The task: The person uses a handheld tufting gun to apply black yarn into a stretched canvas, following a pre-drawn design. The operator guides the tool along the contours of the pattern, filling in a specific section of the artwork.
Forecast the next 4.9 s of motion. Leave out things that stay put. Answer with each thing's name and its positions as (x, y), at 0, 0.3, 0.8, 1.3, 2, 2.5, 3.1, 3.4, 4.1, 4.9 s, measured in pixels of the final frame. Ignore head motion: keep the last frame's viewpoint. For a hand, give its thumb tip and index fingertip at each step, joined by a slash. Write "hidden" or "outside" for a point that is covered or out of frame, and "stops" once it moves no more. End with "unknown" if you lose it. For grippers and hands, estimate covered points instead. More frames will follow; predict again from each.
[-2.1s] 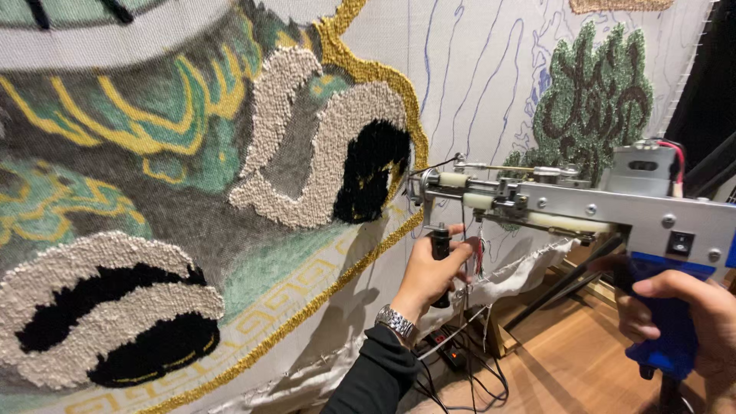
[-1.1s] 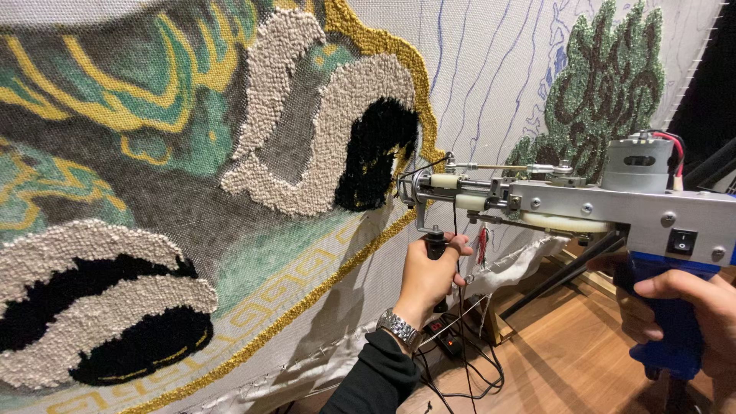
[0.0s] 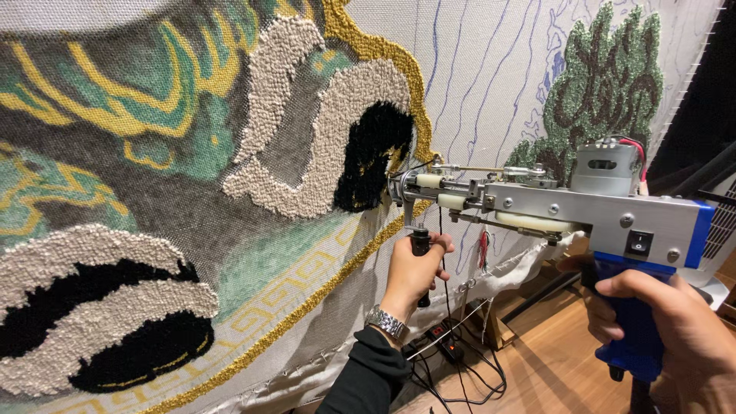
silver and blue tufting gun: (578, 213) (553, 214) (517, 230) (518, 212) (522, 202) (528, 197) (535, 192) (537, 193) (622, 207) (627, 213)
left hand: (445, 239)/(443, 243) (437, 236)/(432, 238) (395, 229)/(392, 240) (394, 217)/(393, 239) (393, 210)/(390, 237) (390, 218)/(393, 233) (391, 215)/(397, 231) (396, 215)/(400, 231) (463, 230)/(467, 222) (470, 240)/(482, 242)
right hand: (602, 282)/(594, 282) (577, 279)/(578, 286) (540, 295)/(537, 299) (534, 281)/(538, 304) (536, 272)/(522, 276) (537, 260)/(519, 273) (546, 265)/(528, 269) (549, 263)/(532, 267) (650, 286)/(607, 271) (657, 291)/(628, 279)

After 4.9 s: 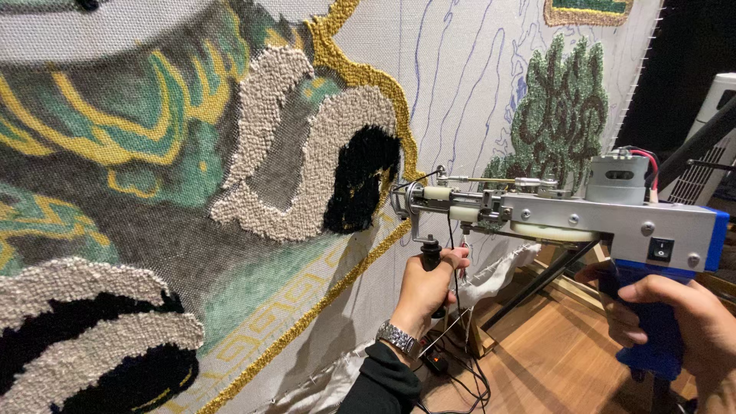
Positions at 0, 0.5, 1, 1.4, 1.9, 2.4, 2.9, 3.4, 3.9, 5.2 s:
silver and blue tufting gun: (596, 221) (575, 221) (559, 221) (523, 237) (513, 224) (517, 212) (520, 204) (520, 201) (526, 202) (631, 216)
left hand: (457, 252)/(468, 254) (447, 257)/(455, 258) (437, 250)/(444, 254) (421, 242)/(419, 245) (406, 236)/(406, 238) (406, 226)/(408, 228) (409, 219)/(411, 223) (407, 213)/(409, 215) (410, 214)/(413, 213) (477, 239)/(479, 241)
right hand: (626, 291)/(599, 281) (605, 288)/(581, 278) (588, 290)/(569, 284) (538, 295)/(528, 291) (535, 288)/(531, 297) (536, 275)/(528, 280) (541, 268)/(525, 273) (539, 264)/(526, 265) (543, 267)/(528, 267) (656, 293)/(607, 277)

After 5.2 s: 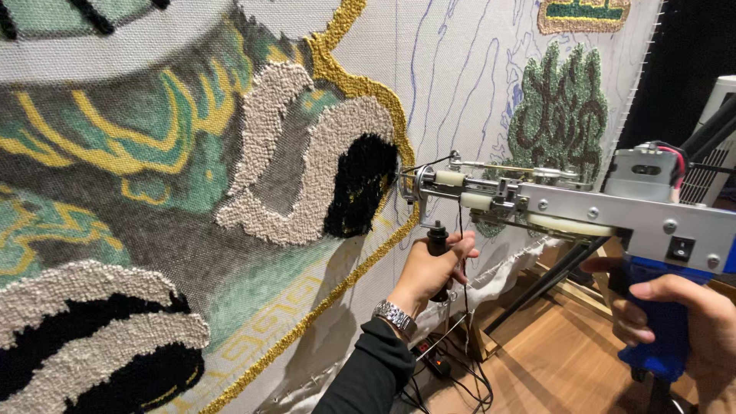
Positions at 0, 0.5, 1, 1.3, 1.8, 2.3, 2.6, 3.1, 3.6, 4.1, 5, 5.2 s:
silver and blue tufting gun: (615, 216) (569, 223) (572, 223) (563, 224) (529, 225) (489, 241) (490, 240) (492, 239) (499, 239) (573, 224) (578, 227) (567, 227)
left hand: (469, 240)/(472, 242) (446, 248)/(454, 246) (448, 249)/(455, 248) (446, 249)/(451, 248) (426, 244)/(431, 244) (394, 244)/(394, 247) (392, 242)/(395, 244) (396, 235)/(399, 241) (398, 236)/(400, 240) (451, 250)/(443, 234) (456, 247)/(458, 247) (450, 249)/(453, 250)
right hand: (640, 289)/(595, 275) (599, 291)/(575, 284) (600, 291)/(590, 289) (591, 288)/(578, 283) (550, 288)/(551, 288) (500, 301)/(483, 304) (499, 300)/(482, 303) (498, 298)/(480, 291) (504, 300)/(484, 291) (601, 294)/(573, 287) (610, 297)/(573, 282) (598, 297)/(565, 282)

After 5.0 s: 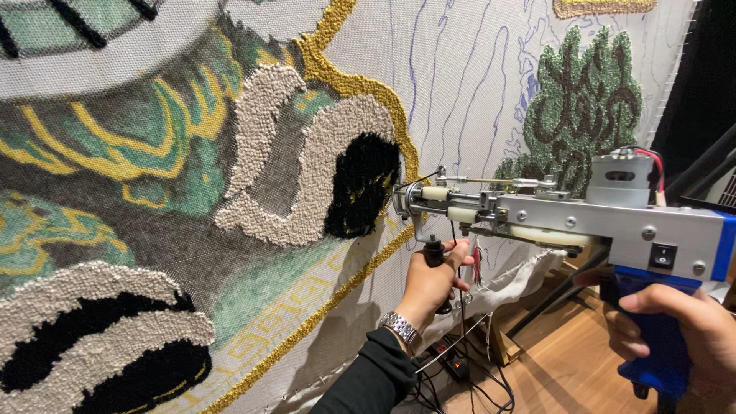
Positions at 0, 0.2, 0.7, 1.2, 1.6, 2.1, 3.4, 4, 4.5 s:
silver and blue tufting gun: (596, 225) (584, 225) (568, 226) (495, 246) (503, 244) (506, 244) (522, 232) (633, 222) (657, 217)
left hand: (464, 245)/(468, 245) (459, 248)/(463, 248) (449, 246)/(452, 247) (410, 241)/(410, 242) (403, 242)/(404, 247) (404, 233)/(404, 241) (408, 226)/(403, 245) (477, 236)/(486, 239) (500, 231)/(495, 227)
right hand: (630, 301)/(591, 284) (617, 301)/(583, 284) (597, 299)/(579, 293) (515, 310)/(512, 308) (513, 309)/(498, 303) (515, 309)/(499, 300) (524, 304)/(500, 297) (659, 307)/(625, 306) (685, 302)/(629, 279)

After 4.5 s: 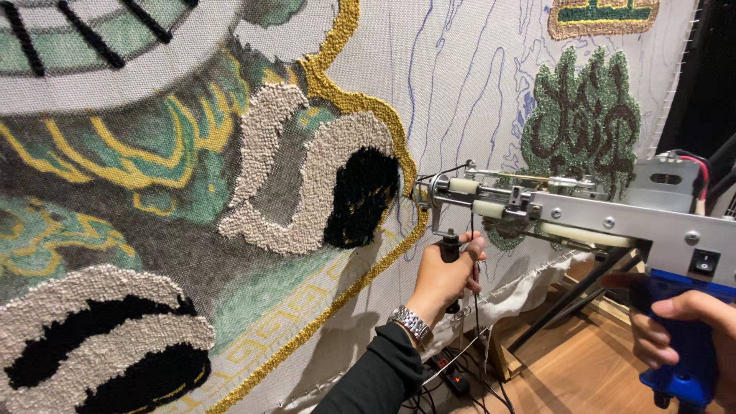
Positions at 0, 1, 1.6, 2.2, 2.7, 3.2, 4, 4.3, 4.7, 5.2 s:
silver and blue tufting gun: (633, 228) (579, 248) (579, 241) (561, 257) (534, 261) (547, 261) (547, 262) (537, 263) (550, 260) (536, 259)
left hand: (482, 241)/(481, 237) (433, 265)/(442, 264) (436, 264)/(442, 265) (438, 279)/(441, 281) (427, 285)/(432, 288) (431, 289)/(435, 293) (431, 292)/(437, 294) (425, 291)/(430, 293) (429, 294)/(434, 293) (426, 288)/(430, 292)
right hand: (666, 311)/(615, 290) (599, 280)/(593, 302) (617, 271)/(600, 284) (595, 296)/(568, 306) (558, 298)/(553, 310) (575, 297)/(555, 311) (581, 299)/(563, 313) (567, 302)/(556, 318) (584, 299)/(561, 312) (563, 297)/(554, 313)

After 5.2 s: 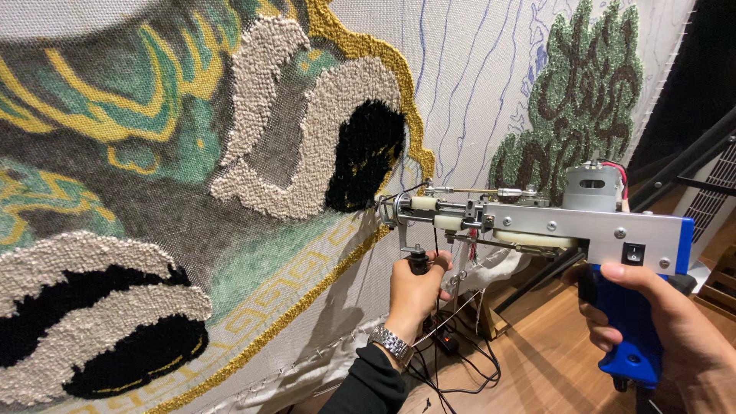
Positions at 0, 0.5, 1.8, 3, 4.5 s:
silver and blue tufting gun: (575, 225) (570, 227) (505, 249) (505, 243) (511, 239)
left hand: (447, 255)/(450, 258) (442, 254)/(445, 258) (384, 245)/(385, 255) (385, 240)/(385, 250) (388, 232)/(387, 249)
right hand: (606, 267)/(587, 282) (598, 266)/(577, 281) (502, 294)/(475, 302) (507, 290)/(484, 306) (511, 278)/(475, 289)

